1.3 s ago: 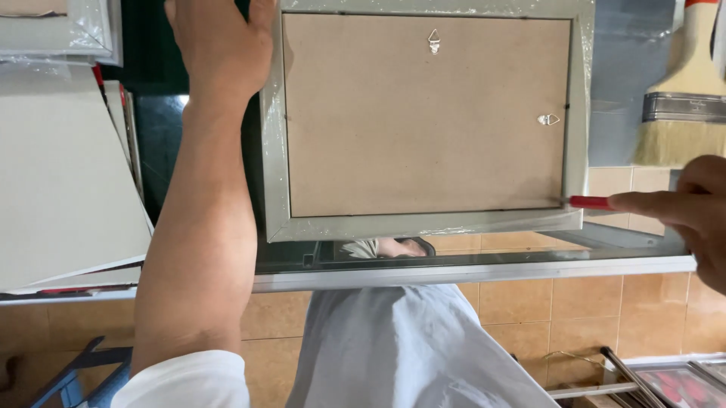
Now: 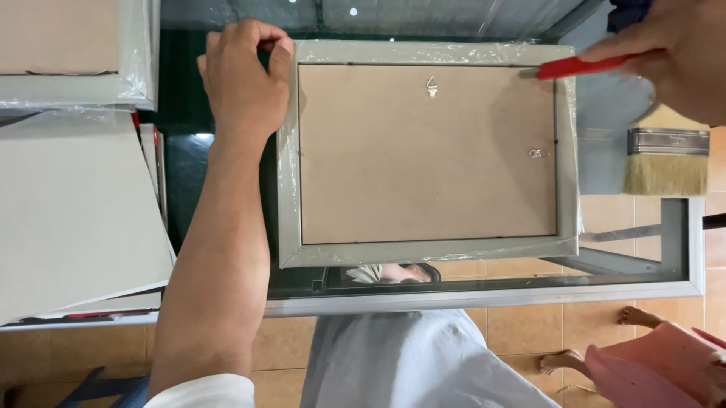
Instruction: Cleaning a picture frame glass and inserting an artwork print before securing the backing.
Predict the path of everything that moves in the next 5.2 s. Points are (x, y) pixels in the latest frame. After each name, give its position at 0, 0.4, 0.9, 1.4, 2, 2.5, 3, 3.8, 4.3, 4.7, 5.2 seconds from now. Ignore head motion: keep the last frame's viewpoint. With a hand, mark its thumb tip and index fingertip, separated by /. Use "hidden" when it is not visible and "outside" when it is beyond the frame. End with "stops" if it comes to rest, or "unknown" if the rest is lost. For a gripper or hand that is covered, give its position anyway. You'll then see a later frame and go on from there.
red utility knife: (581, 66) (615, 73) (600, 201) (436, 143) (315, 205) (319, 251) (601, 232) (609, 158) (615, 99) stops
left hand: (287, 44)/(281, 44) (289, 48)/(285, 46) (288, 47)/(287, 46) (286, 45)/(280, 43) (282, 44)/(275, 46) (283, 52)/(277, 53) (289, 53)/(277, 47) (287, 19)/(271, 14) (340, 65)/(335, 56) (345, 60)/(336, 61) (343, 60)/(333, 56)
right hand: (613, 59)/(592, 52) (632, 76)/(625, 54) (617, 215)/(611, 186) (460, 158)/(447, 126) (348, 222)/(342, 210) (388, 263)/(359, 246) (663, 244)/(615, 231) (573, 103)/(568, 91) (509, 65)/(515, 54) stops

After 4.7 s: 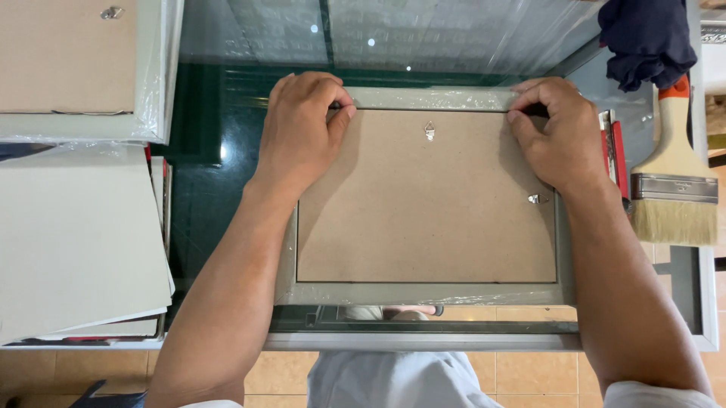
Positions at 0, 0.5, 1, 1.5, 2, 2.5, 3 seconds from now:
left hand: (352, 108)/(343, 109) (350, 108)/(340, 105) (308, 181)/(264, 152) (300, 192)/(273, 159) (300, 193)/(271, 155) (299, 198)/(274, 161) (298, 198)/(272, 162)
right hand: (513, 115)/(516, 108) (516, 114)/(520, 110) (557, 184)/(591, 187) (556, 187)/(585, 192) (563, 185)/(591, 186) stops

